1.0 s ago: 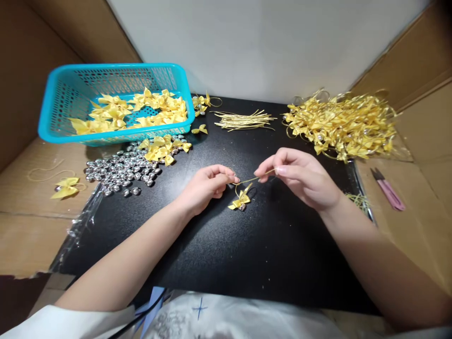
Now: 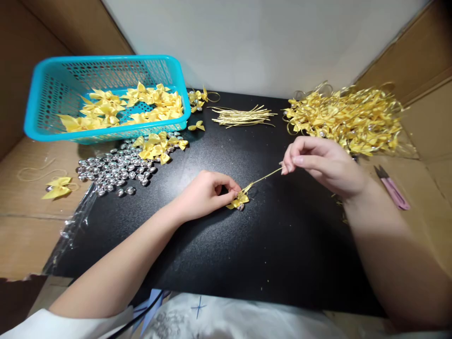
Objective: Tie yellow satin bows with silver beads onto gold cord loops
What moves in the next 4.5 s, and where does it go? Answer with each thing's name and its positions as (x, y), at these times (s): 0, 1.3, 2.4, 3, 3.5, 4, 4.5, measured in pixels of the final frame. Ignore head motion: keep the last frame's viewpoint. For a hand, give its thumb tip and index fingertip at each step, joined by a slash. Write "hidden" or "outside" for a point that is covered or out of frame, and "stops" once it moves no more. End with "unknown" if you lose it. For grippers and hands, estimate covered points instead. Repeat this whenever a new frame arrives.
needle with yellow thread: (266, 176) (237, 176) (260, 187) (261, 180) (252, 184) (251, 189) (254, 184)
left hand: (238, 194)/(242, 197) (235, 189)/(240, 192) (241, 197)/(245, 201) (241, 195)/(245, 201) (239, 196)/(245, 200) (249, 193)/(252, 188) (251, 198)/(251, 198)
right hand: (288, 160)/(296, 166) (246, 194)/(244, 192) (274, 186)/(274, 188) (281, 157)/(286, 157) (258, 194)/(256, 197) (257, 193)/(260, 200) (267, 186)/(268, 195)

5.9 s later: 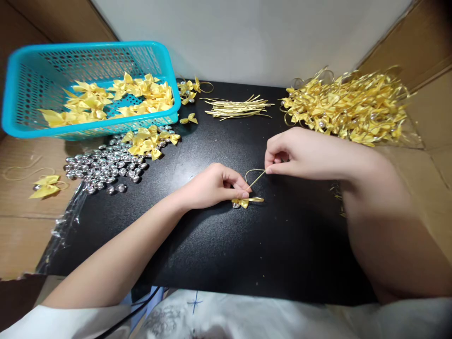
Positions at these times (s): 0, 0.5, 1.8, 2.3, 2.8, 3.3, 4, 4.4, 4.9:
needle with yellow thread: (254, 175) (248, 187) (246, 192) (244, 190) (248, 184) (260, 170) stops
pink thread snips: (392, 179) (392, 179) (392, 179) (392, 179) (392, 179) (412, 178) (380, 163) (275, 194) (290, 192)
left hand: (250, 197)/(250, 197) (250, 197)/(242, 184) (250, 201)/(236, 188) (249, 200)/(231, 188) (245, 195)/(226, 190) (247, 197)/(254, 194) (249, 201)/(257, 191) (247, 203)/(261, 188) (251, 205)/(261, 185)
right hand: (270, 171)/(272, 174) (248, 191)/(243, 191) (250, 199)/(248, 197) (246, 185)/(255, 194) (255, 180)/(263, 183) (357, 138)/(362, 142) (372, 162)/(369, 175) (274, 190)/(275, 203) (268, 197)/(268, 187)

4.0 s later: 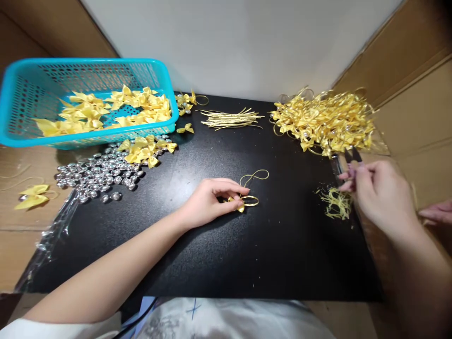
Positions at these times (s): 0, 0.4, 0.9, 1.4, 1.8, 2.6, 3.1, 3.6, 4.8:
yellow satin bow with silver bead and gold loop: (239, 203) (236, 204) (243, 208) (243, 208) (247, 205) (246, 207) (247, 208) (245, 207) (254, 202)
pink thread snips: (354, 168) (267, 197) (279, 194) (274, 212) (264, 223) (264, 205) (269, 204) (318, 166) (361, 179)
left hand: (244, 204)/(250, 195) (241, 207)/(254, 192) (245, 208)/(255, 190) (245, 200)/(256, 189) (250, 215)/(259, 193) (251, 217)/(263, 194) (250, 218)/(262, 193) (228, 180)/(233, 163) (250, 210)/(250, 217)
right hand: (348, 167)/(347, 178) (266, 194)/(267, 206) (261, 200)/(260, 192) (257, 214)/(256, 217) (260, 235)/(254, 221) (261, 203)/(269, 211) (259, 201)/(268, 210) (317, 168)/(315, 169) (263, 204)/(263, 212)

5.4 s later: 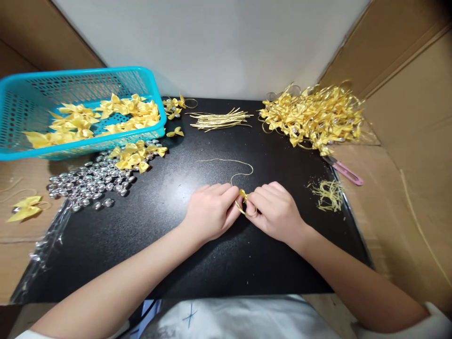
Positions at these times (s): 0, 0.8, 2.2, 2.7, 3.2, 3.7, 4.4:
left hand: (240, 197)/(233, 206) (239, 203)/(240, 206) (246, 196)/(245, 197) (244, 197)/(238, 208) (242, 197)/(241, 206) (244, 197)/(235, 211) (242, 193)/(237, 211)
right hand: (248, 199)/(254, 213) (252, 195)/(250, 193) (251, 194)/(250, 199) (251, 193)/(252, 201) (250, 195)/(247, 199) (253, 198)/(257, 207) (251, 192)/(254, 205)

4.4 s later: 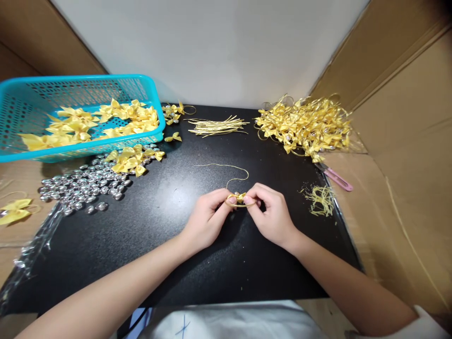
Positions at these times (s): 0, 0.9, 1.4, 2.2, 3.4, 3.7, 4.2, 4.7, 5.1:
yellow satin bow with silver bead and gold loop: (239, 198) (237, 200) (244, 199) (293, 164) (302, 134) (277, 113) (242, 100) (237, 111) (237, 108)
left hand: (237, 197)/(232, 215) (236, 199)/(239, 194) (232, 196)/(234, 188) (227, 193)/(227, 193) (252, 175)/(247, 168) (273, 112)/(266, 117) (235, 103)/(224, 118) (230, 103)/(224, 116) (230, 102)/(216, 123)
right hand: (246, 197)/(249, 210) (246, 196)/(247, 210) (256, 186)/(256, 200) (305, 155)/(312, 171) (296, 71)/(282, 112) (277, 67)/(262, 101) (234, 106)/(244, 121) (228, 119)/(235, 129) (233, 120)/(246, 129)

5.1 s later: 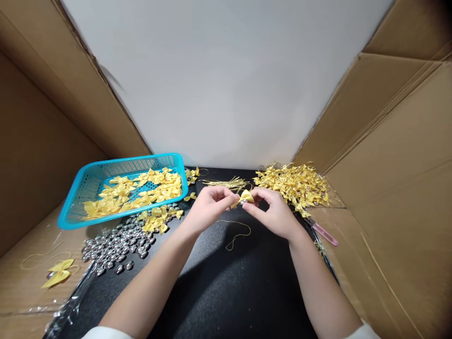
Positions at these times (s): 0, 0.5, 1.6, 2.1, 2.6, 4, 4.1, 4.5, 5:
yellow satin bow with silver bead and gold loop: (245, 197) (277, 188) hidden hidden hidden hidden hidden hidden hidden
needle with yellow thread: (239, 229) (239, 229) (214, 223) (243, 228) (248, 225) (241, 232) (240, 233) (246, 227) (240, 222)
left hand: (241, 196)/(232, 206) (235, 218)/(233, 216) (262, 285)/(251, 280) (229, 208)/(230, 202) (237, 199)/(235, 199) (241, 219)/(238, 225) (242, 219)/(238, 225) (236, 201)/(232, 207) (238, 195)/(236, 196)
right hand: (243, 204)/(251, 209) (276, 187)/(277, 193) (219, 223)/(219, 226) (232, 196)/(231, 202) (230, 197)/(228, 196) (242, 215)/(241, 215) (241, 214)/(241, 218) (234, 199)/(234, 203) (239, 202)/(239, 207)

